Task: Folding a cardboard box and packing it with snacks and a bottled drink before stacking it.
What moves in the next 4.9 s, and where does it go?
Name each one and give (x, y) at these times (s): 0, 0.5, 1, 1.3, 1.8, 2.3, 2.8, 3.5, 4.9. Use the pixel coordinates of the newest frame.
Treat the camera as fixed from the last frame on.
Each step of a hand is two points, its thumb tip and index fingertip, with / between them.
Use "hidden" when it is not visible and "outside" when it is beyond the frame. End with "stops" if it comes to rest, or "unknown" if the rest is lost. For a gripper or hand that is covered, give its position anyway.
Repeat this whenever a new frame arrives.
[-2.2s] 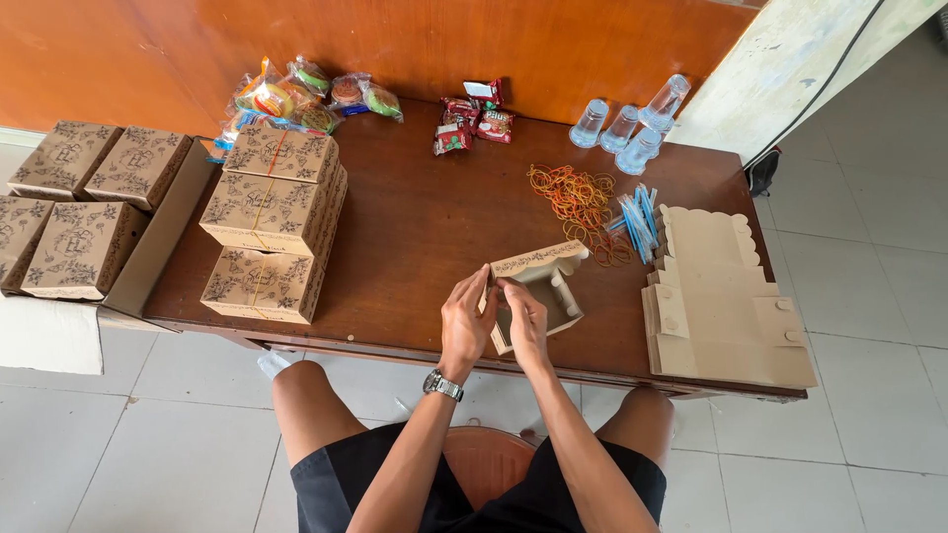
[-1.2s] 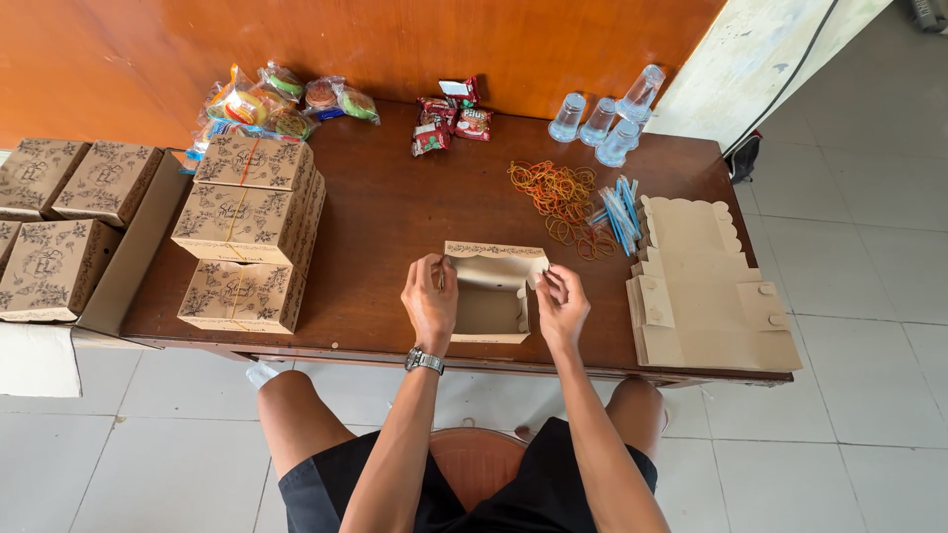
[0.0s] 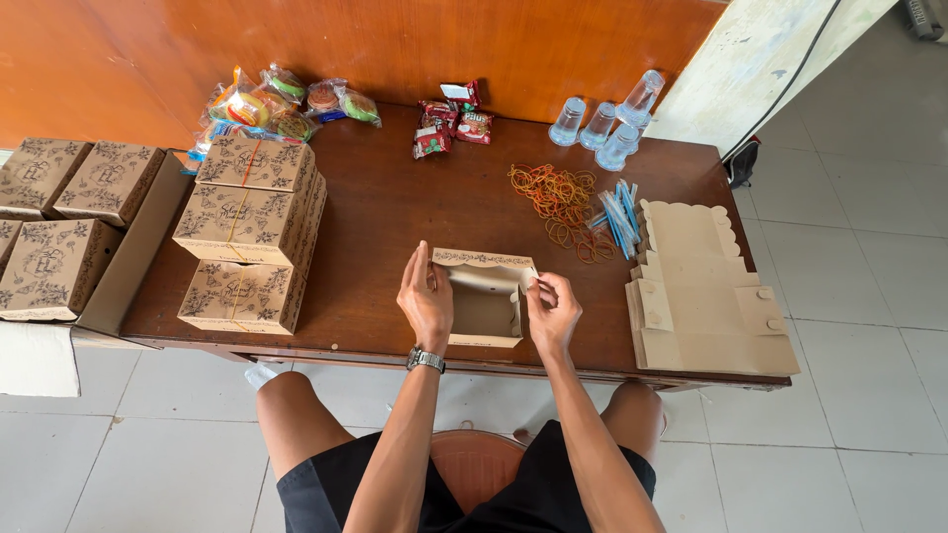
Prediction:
open patterned cardboard box: (483, 298) (484, 298) (476, 300) (470, 297) (468, 296) (464, 293) (460, 298) (456, 296) (456, 279)
left hand: (431, 267)/(427, 245) (431, 266)/(433, 252) (523, 302)/(514, 299) (531, 284)/(525, 275) (519, 274)/(521, 269) (508, 284)/(514, 275) (516, 283)/(519, 280) (510, 286)/(518, 278) (513, 287)/(516, 287)
right hand: (535, 280)/(540, 279) (532, 281)/(539, 277) (530, 281)/(535, 276) (531, 286)/(539, 272) (530, 280)/(532, 275) (529, 279)/(528, 275) (522, 282)/(522, 277) (516, 283)/(517, 279) (518, 286)/(516, 283)

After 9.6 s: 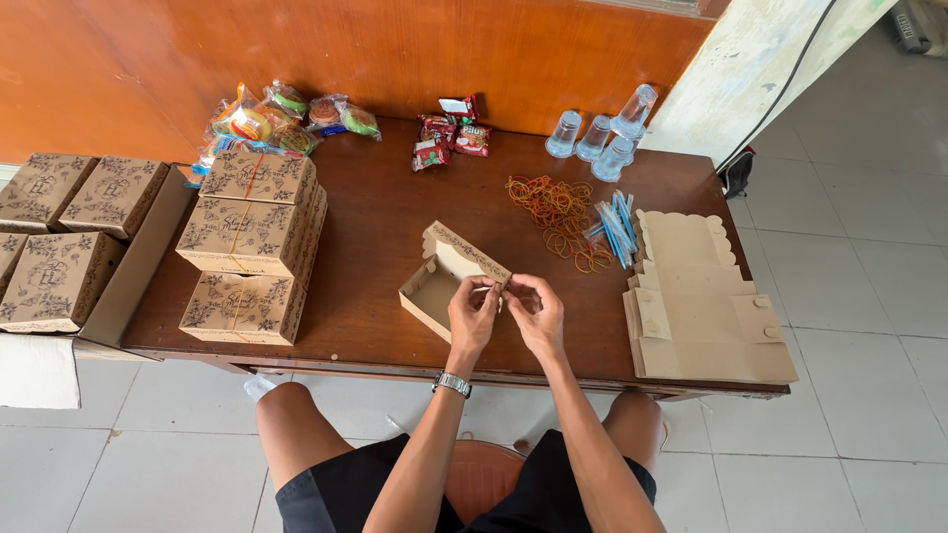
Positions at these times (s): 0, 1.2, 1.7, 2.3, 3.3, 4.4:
open patterned cardboard box: (452, 281) (469, 298) (482, 311) (486, 314) (485, 302) (483, 304)
left hand: (497, 287)/(494, 284) (417, 301)/(407, 284) (447, 304)/(441, 275) (443, 298)/(449, 311) (461, 291)/(459, 297) (463, 292)/(442, 268)
right hand: (502, 294)/(512, 277) (520, 276)/(522, 258) (508, 290)/(514, 283) (513, 298)/(520, 299) (516, 295)/(524, 297) (517, 291)/(525, 276)

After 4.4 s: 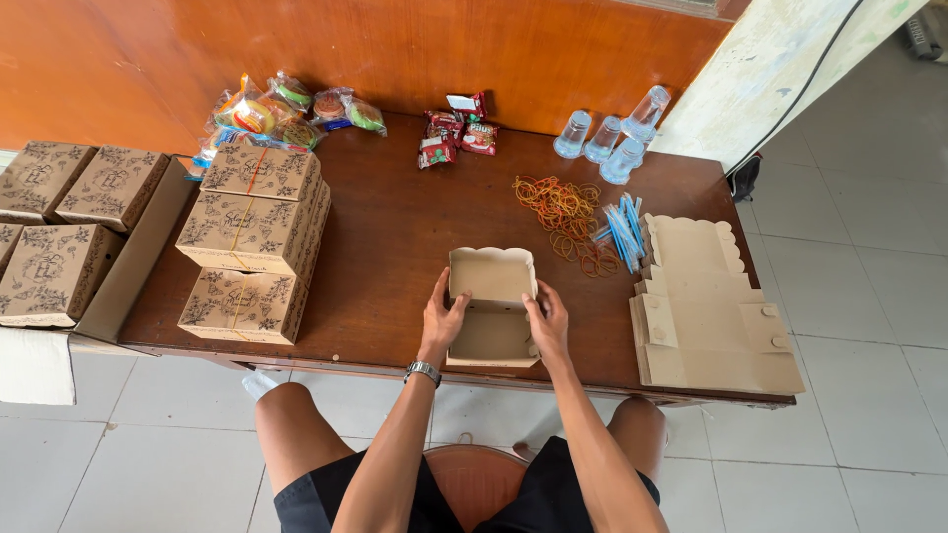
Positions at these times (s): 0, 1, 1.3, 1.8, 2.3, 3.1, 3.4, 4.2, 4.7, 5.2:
wrapped green pastry: (364, 116) (364, 116) (364, 116) (366, 110) (391, 196) (453, 350) (490, 322) (467, 326) stops
left hand: (470, 294)/(449, 268) (406, 250)/(398, 237) (393, 180)/(378, 167) (373, 109)/(352, 109) (380, 200)/(367, 194) (428, 318)/(440, 334) (445, 331)/(436, 307) (458, 344)/(443, 318) (458, 343)/(443, 317) (430, 330)/(427, 314)
right hand: (525, 294)/(534, 278) (563, 301)/(549, 294) (557, 306)/(547, 303) (553, 313)/(544, 310) (546, 309)/(542, 308) (457, 372)/(461, 339) (503, 326)/(506, 315) (480, 325)/(487, 314) (476, 322)/(492, 307) (480, 306)/(494, 294)

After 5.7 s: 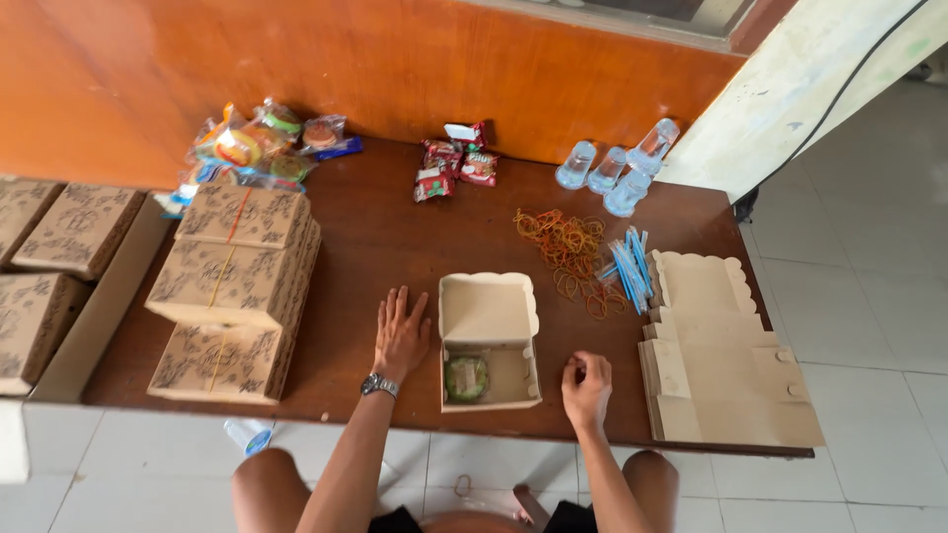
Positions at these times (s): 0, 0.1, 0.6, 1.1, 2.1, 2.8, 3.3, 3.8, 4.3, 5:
red Pilus snack packet: (434, 185) (434, 185) (434, 185) (378, 241) (478, 420) (468, 429) (466, 370) stops
left hand: (427, 321)/(425, 295) (432, 304)/(434, 278) (445, 228)/(436, 203) (388, 251)/(364, 241) (476, 438)/(479, 423) (469, 433)/(470, 423) (457, 406)/(437, 365) (456, 408)/(435, 365) (451, 402)/(433, 362) (422, 349)/(416, 322)
right hand: (576, 363)/(576, 357) (574, 365)/(573, 361) (568, 365)/(567, 363) (569, 365)/(569, 364) (489, 432)/(490, 404) (484, 436)/(483, 427) (477, 385)/(484, 371) (483, 367)/(485, 372) (499, 359)/(498, 359) (560, 376)/(557, 367)

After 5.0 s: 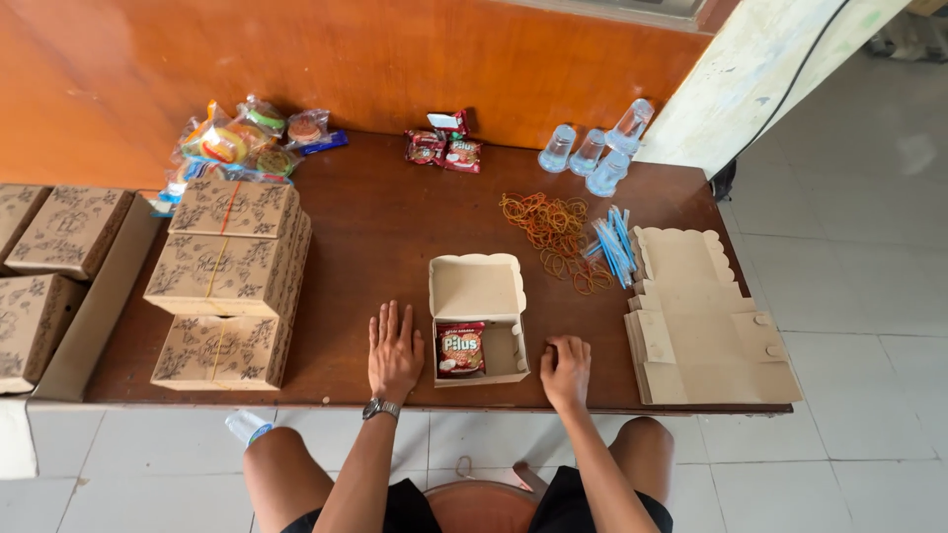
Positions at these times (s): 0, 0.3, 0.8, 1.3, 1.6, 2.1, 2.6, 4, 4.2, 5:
clear sealed water cup: (631, 124) (631, 124) (631, 124) (631, 124) (634, 122) (597, 288) (514, 332) (502, 352) stops
right hand: (552, 351)/(549, 343) (548, 345)/(549, 341) (591, 241)/(591, 231) (600, 136)/(620, 120) (614, 127)/(639, 110) (575, 295)/(612, 274) (506, 371)/(499, 323) (493, 361)/(488, 343) (485, 345)/(491, 329) (543, 269)/(548, 268)

